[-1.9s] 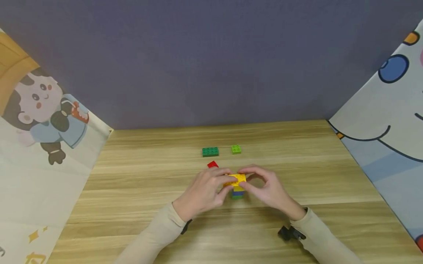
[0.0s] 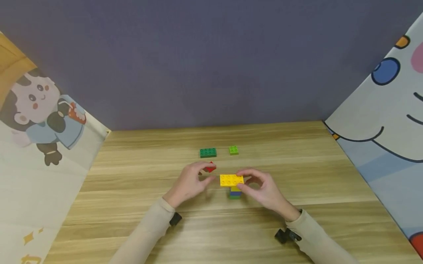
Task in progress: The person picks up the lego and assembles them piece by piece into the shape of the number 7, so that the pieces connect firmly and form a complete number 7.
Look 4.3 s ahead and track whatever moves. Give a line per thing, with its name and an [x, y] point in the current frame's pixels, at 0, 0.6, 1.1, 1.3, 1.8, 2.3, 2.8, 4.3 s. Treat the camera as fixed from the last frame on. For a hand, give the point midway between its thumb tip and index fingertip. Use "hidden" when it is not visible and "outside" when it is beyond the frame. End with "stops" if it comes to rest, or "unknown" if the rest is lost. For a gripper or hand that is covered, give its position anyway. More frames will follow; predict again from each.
left hand: [218, 174] [213, 166] [214, 167] [213, 167] [213, 168] [213, 167] [212, 167] [216, 172]

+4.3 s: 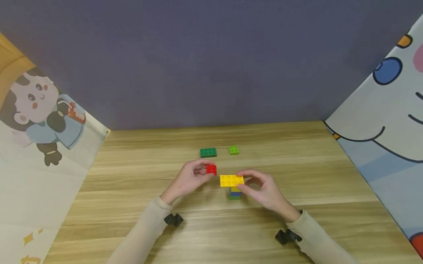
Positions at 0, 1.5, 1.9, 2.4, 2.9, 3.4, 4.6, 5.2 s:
small red lego brick: [211, 169] [214, 180] stops
left hand: [216, 172] [222, 183] stops
right hand: [240, 183] [240, 183] [240, 183] [240, 183] [241, 183] [240, 182] [240, 182] [242, 170]

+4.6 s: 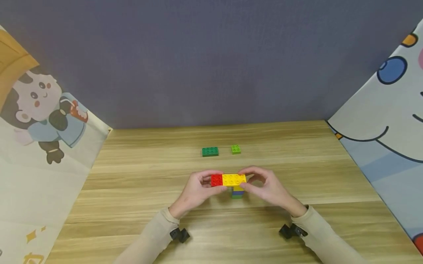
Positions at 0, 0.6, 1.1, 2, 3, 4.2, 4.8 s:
right hand: [242, 181] [245, 169] [243, 162] [231, 155] [220, 151] stops

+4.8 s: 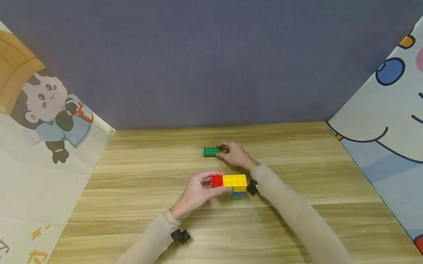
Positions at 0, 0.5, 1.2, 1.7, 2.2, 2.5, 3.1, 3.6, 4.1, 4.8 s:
long dark green lego brick: [211, 152] [213, 151] [216, 151] [218, 153] [221, 155] [223, 155] [226, 157] [232, 159] [235, 164] [230, 173]
right hand: [217, 151] [219, 150] [223, 153] [226, 155] [229, 156] [230, 156] [234, 160] [241, 161] [244, 166] [239, 175]

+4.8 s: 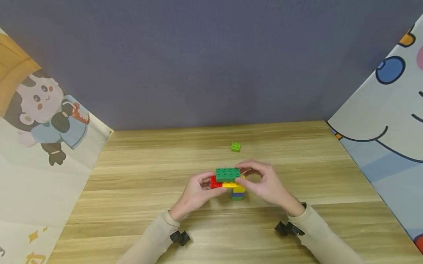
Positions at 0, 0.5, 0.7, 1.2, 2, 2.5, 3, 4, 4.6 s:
right hand: [238, 176] [233, 179] stops

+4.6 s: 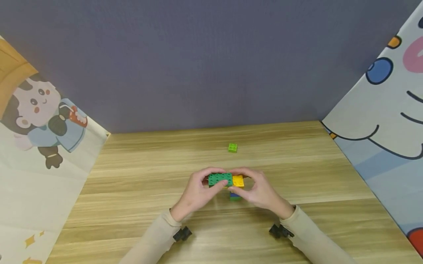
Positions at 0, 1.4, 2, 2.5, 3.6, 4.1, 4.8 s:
right hand: [231, 182] [239, 157] [237, 146] [238, 145] [237, 147] stops

